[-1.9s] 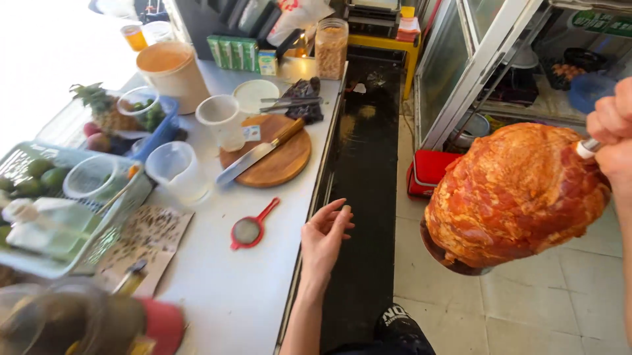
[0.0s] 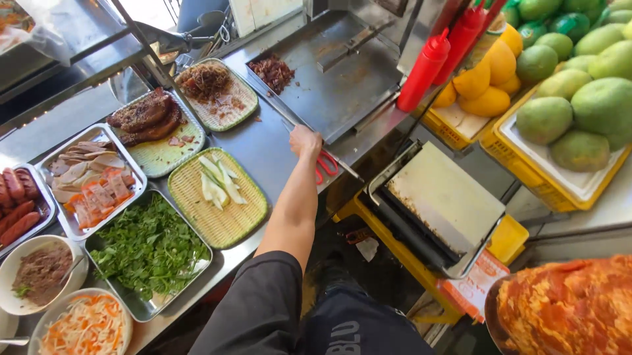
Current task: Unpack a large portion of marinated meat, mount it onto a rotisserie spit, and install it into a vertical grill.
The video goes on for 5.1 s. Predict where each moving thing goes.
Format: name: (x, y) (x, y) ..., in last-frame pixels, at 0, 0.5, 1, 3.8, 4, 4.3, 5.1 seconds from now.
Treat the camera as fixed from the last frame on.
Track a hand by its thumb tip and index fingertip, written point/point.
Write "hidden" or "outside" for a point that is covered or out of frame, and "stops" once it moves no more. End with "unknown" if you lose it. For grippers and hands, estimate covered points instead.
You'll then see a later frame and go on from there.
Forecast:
marinated meat stack on a spit: hidden hidden outside (479, 26) (459, 12) (391, 13) (351, 14)
long metal rod: (301, 123) (269, 141) (404, 87) hidden hidden hidden hidden
left hand: (312, 133)/(306, 133) (279, 138)/(283, 147) (366, 193)/(365, 218) (412, 68)/(395, 42) (382, 81)/(369, 57) (295, 53)/(289, 41) outside

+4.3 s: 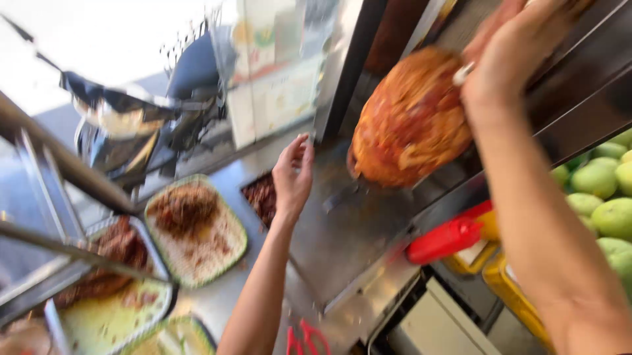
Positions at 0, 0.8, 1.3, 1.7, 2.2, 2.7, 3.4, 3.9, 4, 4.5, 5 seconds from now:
marinated meat stack on a spit: (413, 118) (381, 128) (382, 135) (381, 135) (381, 133) (380, 133) (381, 133) (373, 128) (371, 127) (295, 110) (283, 92)
left hand: (311, 144)/(306, 130) outside outside outside outside outside outside unknown
right hand: outside/(506, 44) outside/(423, 43) outside/(418, 27) outside/(425, 2) outside outside outside (378, 144)/(391, 124) (340, 211)/(334, 201) (315, 188)/(305, 197) (307, 185)/(307, 189)

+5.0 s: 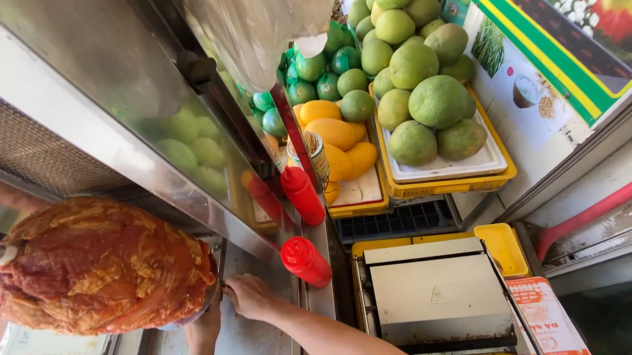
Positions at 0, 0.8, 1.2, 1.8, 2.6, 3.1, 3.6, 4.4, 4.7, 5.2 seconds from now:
marinated meat stack on a spit: (107, 266) (109, 274) (102, 276) (76, 296) (213, 67) hidden hidden hidden hidden hidden
left hand: (217, 287)/(212, 279) (226, 320)/(215, 321) (224, 321)/(216, 327) (214, 330)/(199, 336) (323, 209)/(295, 179) (456, 171)/(438, 184) outside unknown
right hand: (226, 289)/(231, 290) (235, 303)/(242, 309) (234, 305)/(240, 310) (225, 305)/(223, 320) (268, 149)/(274, 163) (359, 192)/(371, 195) outside unknown

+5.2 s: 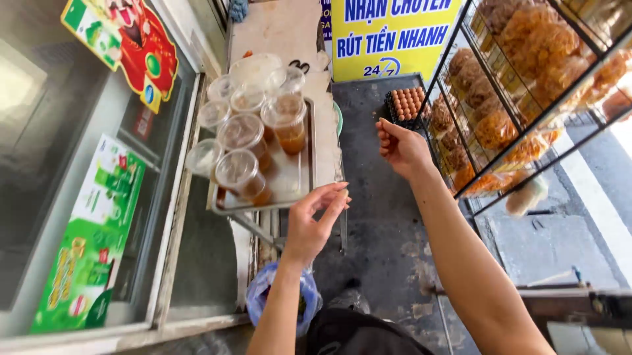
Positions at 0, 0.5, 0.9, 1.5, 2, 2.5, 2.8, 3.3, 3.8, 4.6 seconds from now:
orange-stained plastic bag: hidden outside outside outside outside outside (280, 7) outside outside outside
left hand: (344, 198)/(345, 185) (384, 36)/(368, 36) outside/(311, 10) outside outside outside outside outside outside outside
right hand: (388, 121)/(383, 127) (408, 1)/(403, 5) outside outside outside outside outside outside outside outside

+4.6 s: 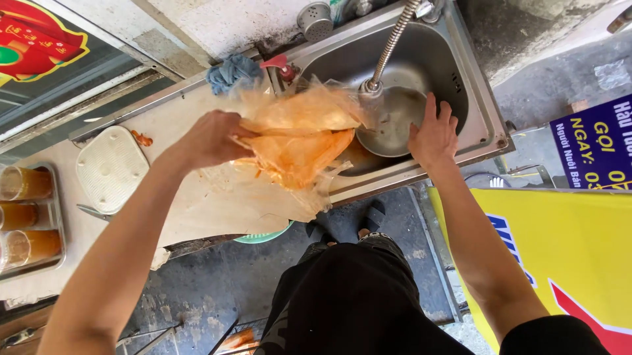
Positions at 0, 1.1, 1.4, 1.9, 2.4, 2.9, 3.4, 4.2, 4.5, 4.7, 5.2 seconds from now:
orange-stained plastic bag: (294, 140) (269, 152) (248, 168) (5, 296) outside outside (8, 230) (84, 214) (104, 209) (114, 211) (113, 220)
clear plastic bin liner: hidden hidden hidden hidden hidden (99, 220) (99, 220) (94, 213) (82, 207) (72, 204) (85, 209)
left hand: (256, 158)/(261, 141) (222, 155)/(220, 143) (208, 156)/(210, 151) outside outside outside outside (60, 210)/(65, 209) (49, 201)/(56, 211) (35, 206)/(49, 205) (42, 217)/(37, 218)
right hand: (412, 130)/(428, 97) (298, 178)/(274, 122) (265, 207)/(238, 170) (80, 288)/(44, 276) outside outside (5, 248)/(13, 240) (74, 226)/(83, 220) (98, 217)/(103, 207) (110, 213)/(114, 202) (87, 209)/(91, 194)

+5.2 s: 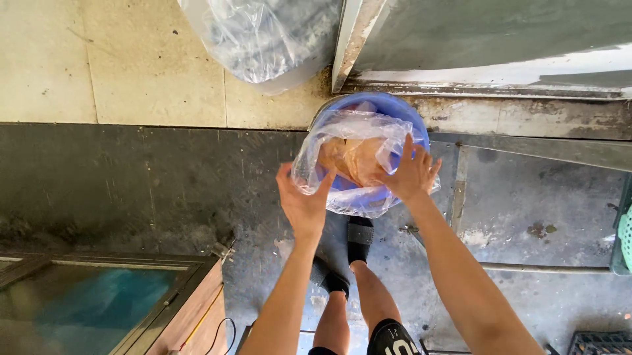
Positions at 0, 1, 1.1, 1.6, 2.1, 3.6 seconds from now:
clear plastic bin liner: (360, 161) (395, 198) (396, 205) (386, 203) (403, 209) hidden
left hand: (329, 174)/(297, 163) (323, 205)/(322, 204) (334, 222)/(311, 204) (382, 250)/(384, 255) (393, 297)/(386, 286) unknown
right hand: (380, 168)/(407, 138) (495, 215)/(483, 223) (479, 229)/(493, 229) (396, 164)/(405, 129) (477, 131)/(509, 108) unknown

